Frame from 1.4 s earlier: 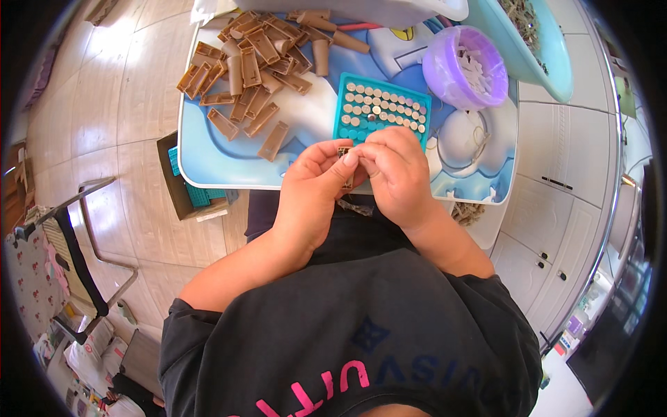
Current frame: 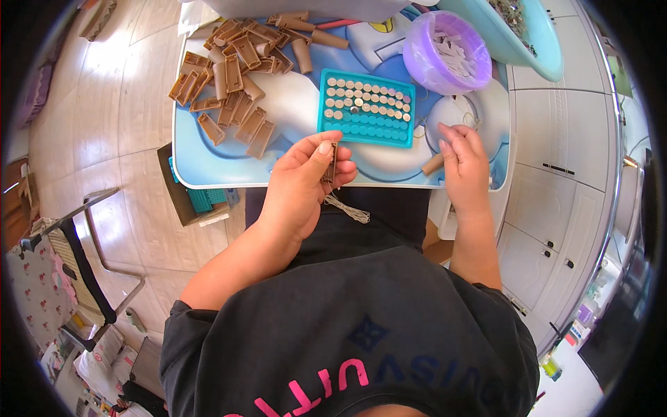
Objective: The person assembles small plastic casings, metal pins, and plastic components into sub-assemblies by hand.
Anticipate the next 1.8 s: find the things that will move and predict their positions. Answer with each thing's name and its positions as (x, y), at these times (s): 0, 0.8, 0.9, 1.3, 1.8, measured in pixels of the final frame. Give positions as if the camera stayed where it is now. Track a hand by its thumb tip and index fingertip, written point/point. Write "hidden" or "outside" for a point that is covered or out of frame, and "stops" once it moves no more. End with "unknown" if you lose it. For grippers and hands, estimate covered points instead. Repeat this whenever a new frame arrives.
brown plastic casing with attached wire bundle: (329, 163) (347, 161) (351, 161) (356, 166) hidden
brown plastic casing cover: (435, 164) (427, 157) (412, 159) (369, 167) (368, 169)
left hand: (326, 143)/(338, 139) (341, 136)/(355, 135) (344, 136)/(359, 133) (345, 129)/(372, 135) (359, 138)/(383, 142)
right hand: (444, 143)/(443, 128) (411, 176)/(440, 133) (397, 183)/(426, 131) (363, 195)/(378, 127) (367, 193)/(377, 128)

